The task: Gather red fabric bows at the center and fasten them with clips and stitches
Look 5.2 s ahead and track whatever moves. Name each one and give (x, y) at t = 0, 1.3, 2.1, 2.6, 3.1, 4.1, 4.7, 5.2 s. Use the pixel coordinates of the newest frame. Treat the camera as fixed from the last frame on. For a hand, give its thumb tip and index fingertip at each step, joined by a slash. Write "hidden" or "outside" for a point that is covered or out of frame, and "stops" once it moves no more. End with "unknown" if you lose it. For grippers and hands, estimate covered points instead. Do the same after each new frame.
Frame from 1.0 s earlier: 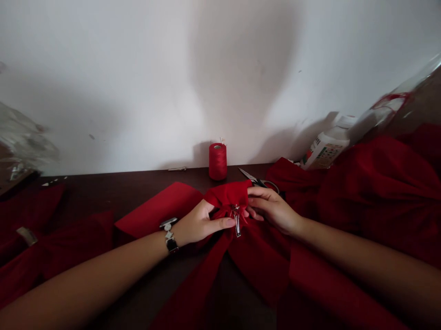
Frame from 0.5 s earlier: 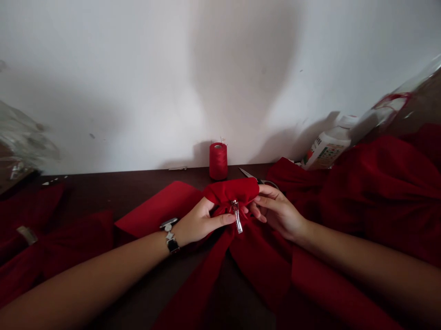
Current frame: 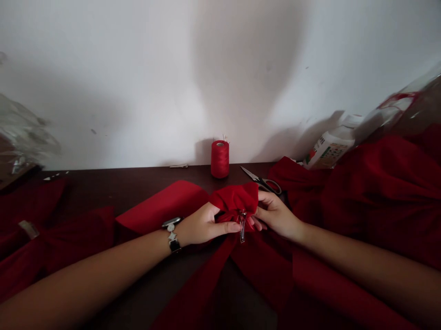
red fabric bow: (237, 218) (238, 218) (235, 218) (235, 217) (234, 212) (229, 205) stops
silver metal hair clip: (243, 226) (241, 224) (235, 224) (236, 223) (236, 212) (231, 206) (227, 198) (228, 202)
sewing needle with red thread: hidden (365, 115) (356, 116) hidden hidden hidden (288, 142) (279, 150)
left hand: (243, 227)/(251, 212) (241, 224)/(249, 211) (237, 214)/(245, 216) (238, 223)/(244, 215) (239, 216)/(238, 201) (236, 210)/(236, 201) (231, 198)/(226, 201) (231, 201)/(227, 204)
right hand: (246, 212)/(249, 215) (381, 96)/(387, 110) (359, 109)/(369, 111) (374, 106)/(384, 104) (381, 97)/(392, 98) (303, 135)/(301, 137) (293, 141)/(289, 142) (280, 153)/(280, 156)

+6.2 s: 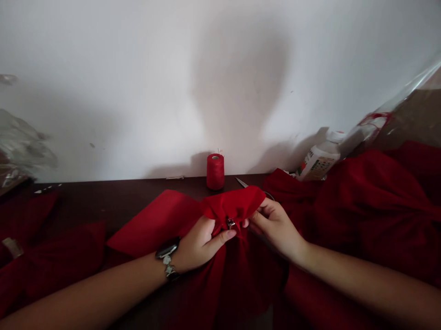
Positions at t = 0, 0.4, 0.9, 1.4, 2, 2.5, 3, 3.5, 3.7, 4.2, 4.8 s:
red fabric bow: (232, 225) (235, 229) (235, 229) (236, 236) (236, 240) (237, 238) (238, 238) (238, 238) (238, 236) (239, 237) (239, 240)
silver metal hair clip: (230, 227) (234, 229) (235, 230) (237, 237) (236, 243) (235, 243) (236, 244) (236, 244) (235, 241) (236, 242) (236, 247)
left hand: (234, 228)/(238, 218) (236, 232)/(239, 219) (237, 232)/(241, 220) (238, 240)/(239, 232) (240, 243)/(243, 237) (239, 243)/(242, 238) (239, 243)/(241, 240) (240, 243)/(243, 233) (240, 240)/(243, 226) (240, 242)/(239, 236) (242, 246)/(244, 235)
right hand: (242, 210)/(245, 221) (242, 217)/(245, 225) (241, 217)/(244, 225) (249, 221)/(246, 230) (251, 224)/(245, 236) (247, 225)/(241, 226) (247, 224)/(243, 226) (248, 224)/(242, 227) (248, 222)/(243, 226) (249, 220)/(246, 225) (249, 224)/(243, 231)

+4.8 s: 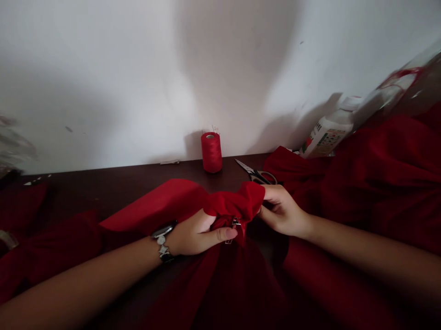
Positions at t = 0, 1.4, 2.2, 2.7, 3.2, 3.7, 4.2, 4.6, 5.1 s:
left hand: (238, 230)/(242, 217) (236, 233)/(240, 216) (237, 232)/(238, 211) (237, 232)/(238, 210) (237, 232)/(238, 210) (237, 231)/(238, 211) (236, 229)/(238, 206) stops
right hand: (246, 206)/(240, 214) (247, 205)/(243, 213) (250, 198)/(245, 210) (249, 201)/(243, 213) (246, 202)/(240, 211) (248, 201)/(244, 209) (242, 207)/(243, 217) stops

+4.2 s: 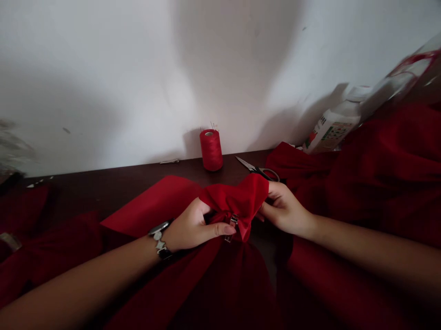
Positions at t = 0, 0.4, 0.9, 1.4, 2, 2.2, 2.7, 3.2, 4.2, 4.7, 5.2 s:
red fabric bow: (235, 221) (235, 221) (235, 221) (235, 219) (231, 213) (232, 214) (227, 206) stops
silver metal hair clip: (231, 229) (231, 230) (232, 230) (232, 224) (229, 219) (230, 220) (227, 209) (229, 210) (230, 206) (231, 209) (231, 200)
left hand: (237, 230)/(239, 205) (237, 230)/(239, 206) (238, 230)/(238, 206) (236, 223)/(234, 200) (234, 218)/(231, 196) (237, 219)/(234, 196) (232, 206)/(225, 190) (234, 205)/(226, 207) (235, 210)/(228, 186) (235, 211)/(229, 185) (235, 207)/(227, 187)
right hand: (243, 206)/(244, 216) (243, 207)/(246, 216) (243, 209)/(241, 217) (250, 208)/(249, 217) (241, 202)/(245, 207) (240, 206)/(242, 210) (239, 201)/(243, 210) (245, 200)/(239, 196) unknown

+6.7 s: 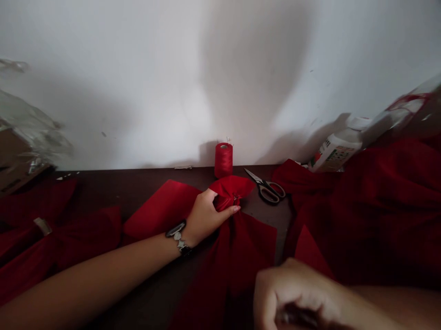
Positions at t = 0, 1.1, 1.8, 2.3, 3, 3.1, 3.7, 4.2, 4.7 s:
red fabric bow: (232, 211) (236, 214) (236, 214) (239, 215) (241, 221) (242, 223) (239, 221) (238, 220) (242, 223)
silver metal hair clip: (236, 202) hidden hidden hidden (243, 225) (244, 228) (243, 223) (238, 221) (243, 226)
left hand: (240, 206)/(233, 193) (241, 218)/(240, 202) (243, 219)/(242, 205) (247, 222)/(244, 211) (248, 231)/(241, 200) (249, 235)/(244, 201) (249, 230)/(244, 204) (244, 223)/(238, 204) (243, 231)/(243, 202)

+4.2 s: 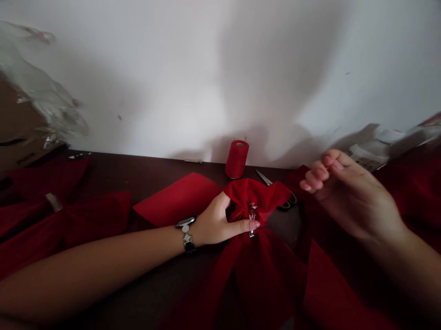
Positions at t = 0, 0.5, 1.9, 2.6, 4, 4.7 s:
red fabric bow: (252, 220) (256, 224) (251, 208) (250, 209) (249, 220) (252, 226)
silver metal hair clip: (252, 221) (257, 227) (256, 205) (254, 207) (244, 216) (245, 228)
sewing needle with red thread: hidden hidden (259, 211) (262, 222) hidden hidden
left hand: (259, 224)/(253, 203) (258, 233)/(259, 203) (256, 210)/(253, 195) (251, 202)/(245, 192) (250, 209)/(252, 205) (252, 221)/(259, 220)
right hand: (324, 164)/(327, 168) (301, 170)/(300, 177) (264, 216)/(265, 221) (268, 220)/(274, 216) (384, 211)/(374, 181) (352, 178)/(338, 158)

